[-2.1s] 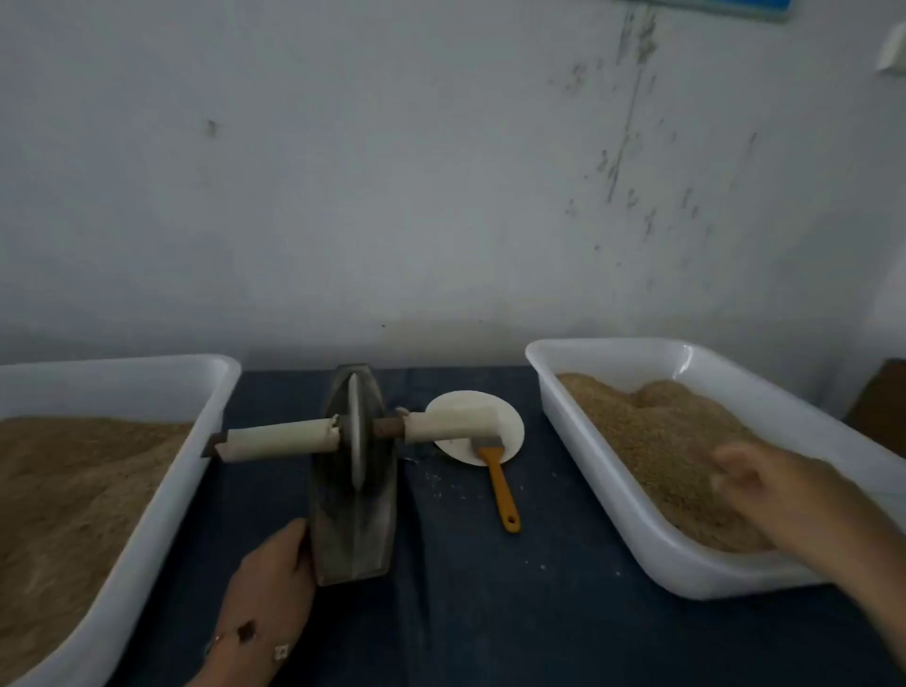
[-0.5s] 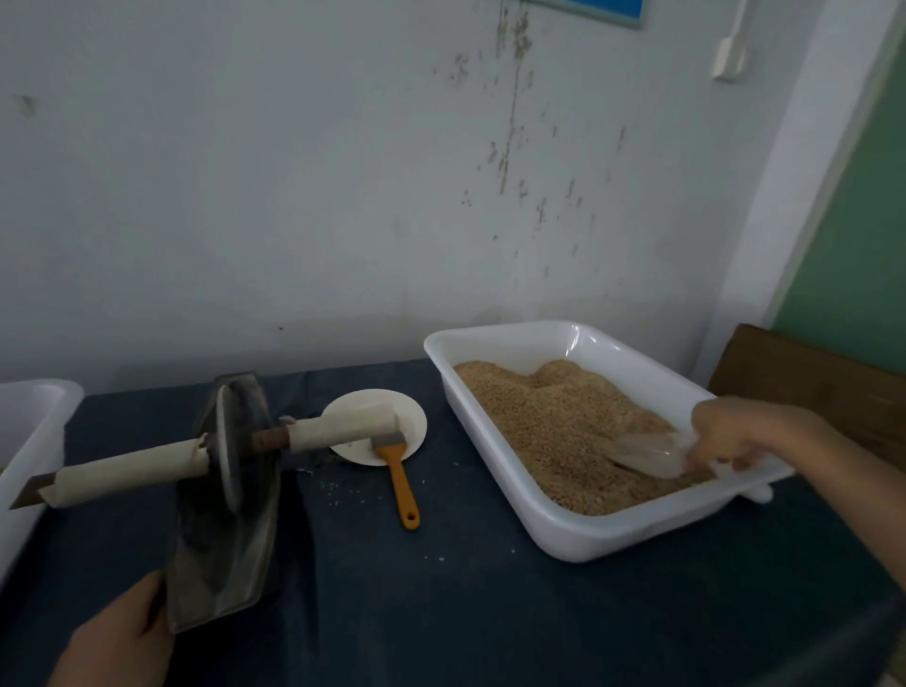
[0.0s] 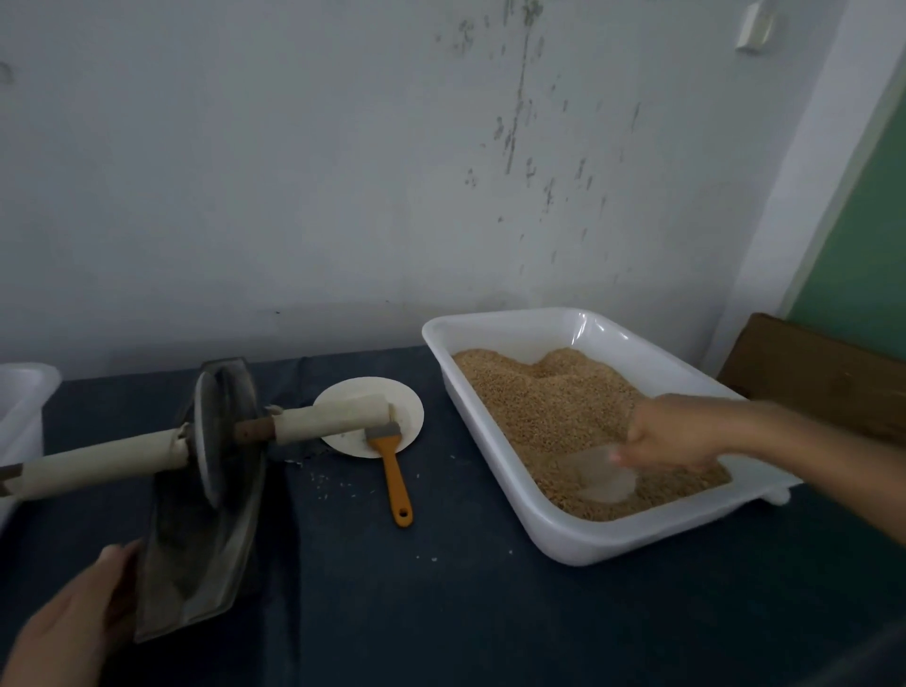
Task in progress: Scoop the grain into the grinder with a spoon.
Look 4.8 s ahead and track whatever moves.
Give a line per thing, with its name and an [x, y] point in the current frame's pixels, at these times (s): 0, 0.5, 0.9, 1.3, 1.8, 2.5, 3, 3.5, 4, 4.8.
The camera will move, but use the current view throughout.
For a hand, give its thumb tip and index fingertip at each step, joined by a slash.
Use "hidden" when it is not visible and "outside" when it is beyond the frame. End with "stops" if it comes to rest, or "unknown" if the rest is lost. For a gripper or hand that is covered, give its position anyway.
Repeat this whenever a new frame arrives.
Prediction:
translucent plastic scoop: hidden hidden hidden hidden [494, 397] [206, 523] [175, 514] [145, 486] [204, 411] hidden

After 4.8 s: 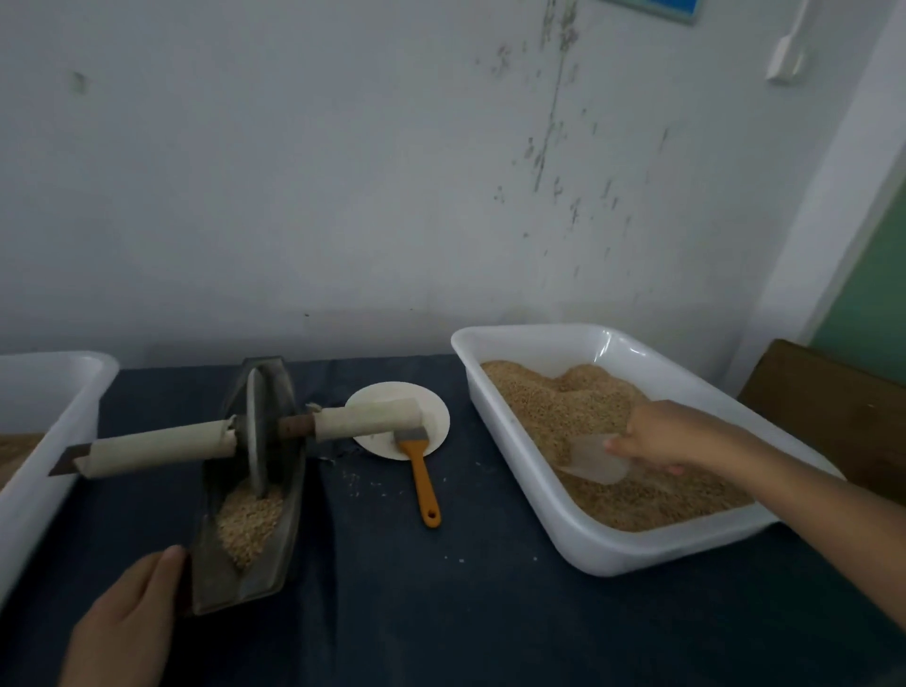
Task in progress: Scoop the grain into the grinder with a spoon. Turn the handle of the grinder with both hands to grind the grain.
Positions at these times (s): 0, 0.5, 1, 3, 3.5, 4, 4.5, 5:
translucent plastic scoop: hidden hidden [528, 404] [619, 440] [559, 403] stops
metal grinding wheel with wrapped handles: [256, 432] [256, 432] [256, 432] [256, 432] [256, 432] [252, 381] [260, 470] [272, 467]

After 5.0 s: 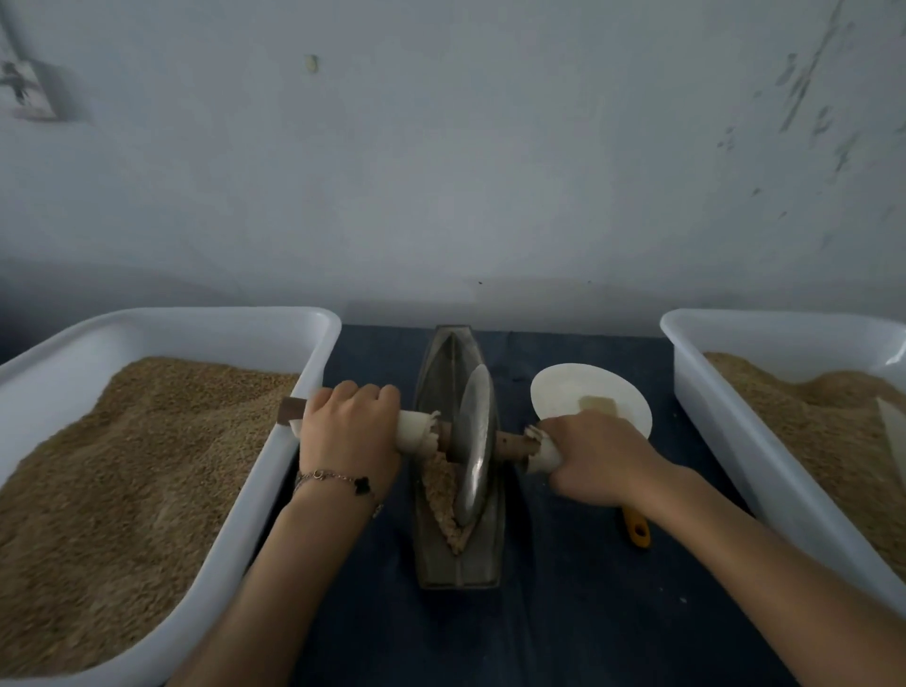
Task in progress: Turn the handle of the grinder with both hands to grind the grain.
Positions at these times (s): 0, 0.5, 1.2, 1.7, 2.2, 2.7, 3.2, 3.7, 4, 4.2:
metal grinding wheel with wrapped handles: [474, 443] [489, 438] [495, 438] [475, 445] [480, 431] [478, 418] [490, 443] [494, 466] [477, 431] [479, 399]
left hand: [398, 419]/[394, 411] [409, 446]/[403, 428] [421, 442]/[416, 435] [405, 449]/[398, 447] [410, 438]/[396, 434] [416, 423]/[405, 413] [399, 490]/[393, 465] [409, 462]/[396, 457] [407, 443]/[393, 440] [413, 403]/[403, 396]
right hand: [553, 474]/[549, 466] [559, 466]/[552, 465] [575, 445]/[558, 438] [562, 470]/[541, 445] [541, 435]/[545, 429] [540, 422]/[541, 414] [594, 453]/[588, 443] [567, 459]/[579, 460] [541, 431]/[548, 428] [535, 409]/[543, 405]

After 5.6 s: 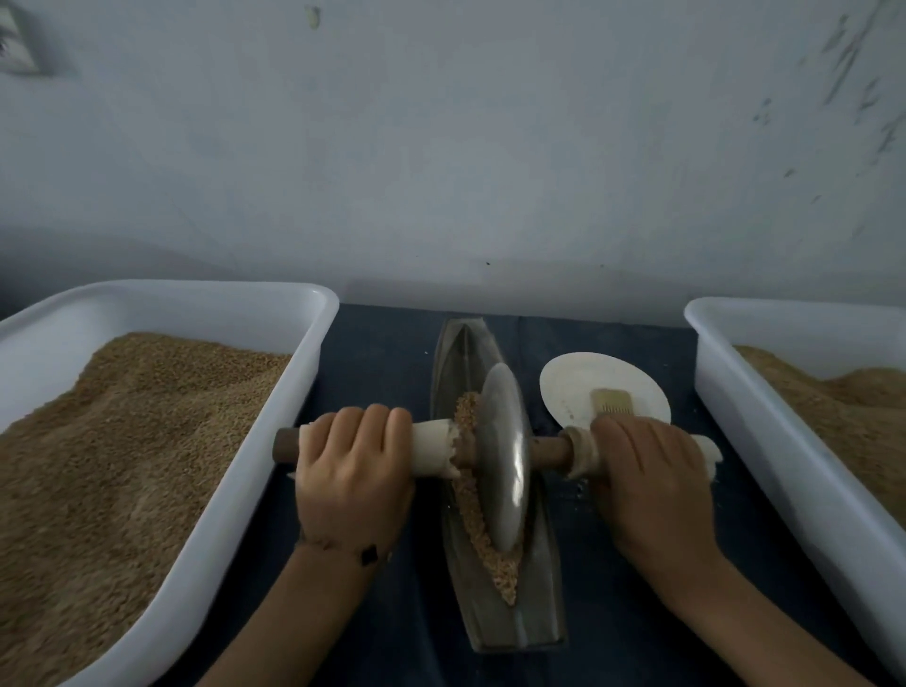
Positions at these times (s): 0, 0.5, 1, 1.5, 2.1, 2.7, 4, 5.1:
metal grinding wheel with wrapped handles: [503, 455] [478, 370] [517, 468] [464, 373] [486, 391] [500, 469] [491, 428] [498, 468]
left hand: [386, 431]/[386, 445] [418, 390]/[403, 379] [405, 448]/[405, 444] [416, 380]/[401, 375] [416, 393]/[402, 387] [410, 490]/[401, 473] [418, 431]/[405, 417] [406, 482]/[394, 470]
right hand: [597, 461]/[598, 425] [545, 383]/[552, 377] [602, 511]/[610, 487] [537, 370]/[547, 356] [552, 403]/[560, 403] [598, 506]/[598, 474] [579, 444]/[582, 432] [605, 482]/[611, 458]

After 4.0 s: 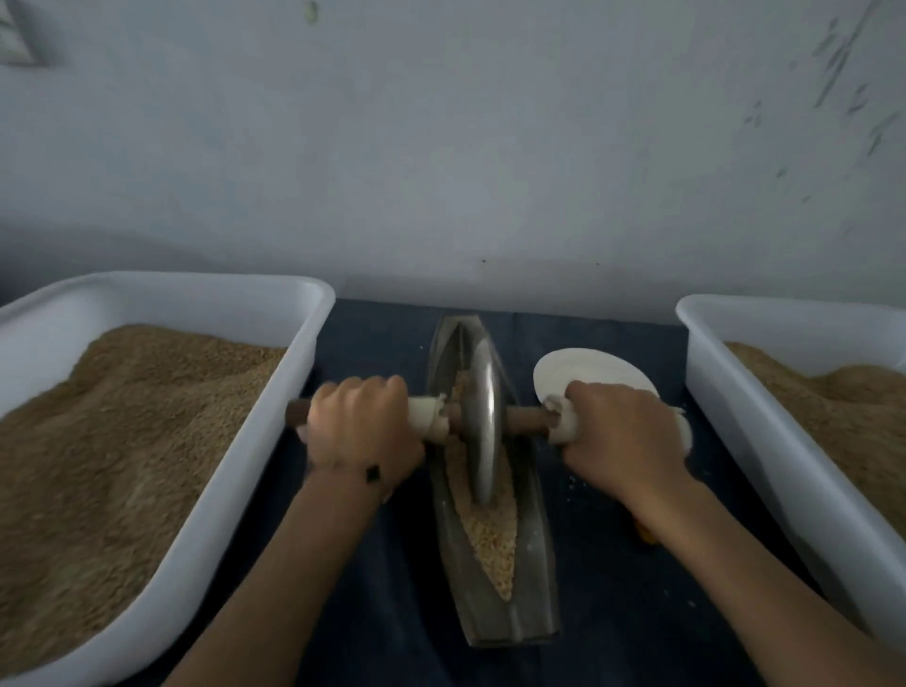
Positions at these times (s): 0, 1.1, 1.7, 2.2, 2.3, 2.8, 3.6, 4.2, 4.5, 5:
metal grinding wheel with wrapped handles: [484, 421] [490, 460] [491, 463] [472, 387] [477, 412] [481, 388] [468, 409] [500, 476] [480, 400] [494, 466]
left hand: [412, 424]/[400, 410] [400, 474]/[388, 461] [398, 491]/[390, 469] [412, 394]/[396, 387] [410, 422]/[394, 413] [408, 392]/[395, 385] [383, 419]/[385, 415] [374, 478]/[379, 476] [394, 402]/[393, 402] [384, 488]/[396, 463]
right hand: [570, 438]/[573, 425] [595, 473]/[601, 450] [599, 493]/[605, 474] [543, 391]/[552, 391] [559, 415]/[569, 410] [554, 410]/[559, 407] [560, 420]/[562, 400] [628, 496]/[619, 474] [551, 396]/[557, 390] [600, 507]/[595, 466]

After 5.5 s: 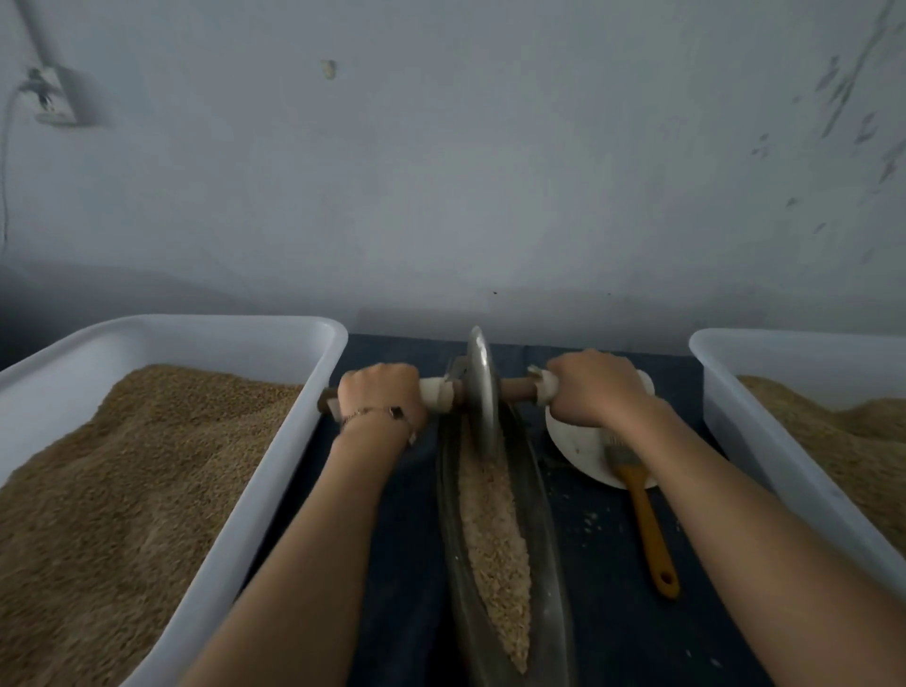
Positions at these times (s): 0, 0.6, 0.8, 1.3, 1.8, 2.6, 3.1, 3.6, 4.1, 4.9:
metal grinding wheel with wrapped handles: [483, 391] [491, 437] [478, 395] [493, 476] [492, 417] [483, 411] [496, 518] [484, 429] [495, 459] [507, 489]
left hand: [415, 395]/[409, 389] [423, 436]/[412, 432] [409, 432]/[402, 417] [399, 468]/[393, 469] [429, 424]/[415, 415] [426, 410]/[412, 407] [382, 587]/[393, 551] [415, 434]/[409, 421] [416, 452]/[413, 442] [409, 510]/[413, 486]
right hand: [553, 397]/[556, 397] [570, 447]/[568, 442] [575, 421]/[570, 417] [593, 458]/[591, 452] [567, 441]/[566, 430] [552, 424]/[552, 419] [620, 533]/[602, 489] [562, 423]/[565, 417] [579, 469]/[582, 458] [609, 524]/[608, 498]

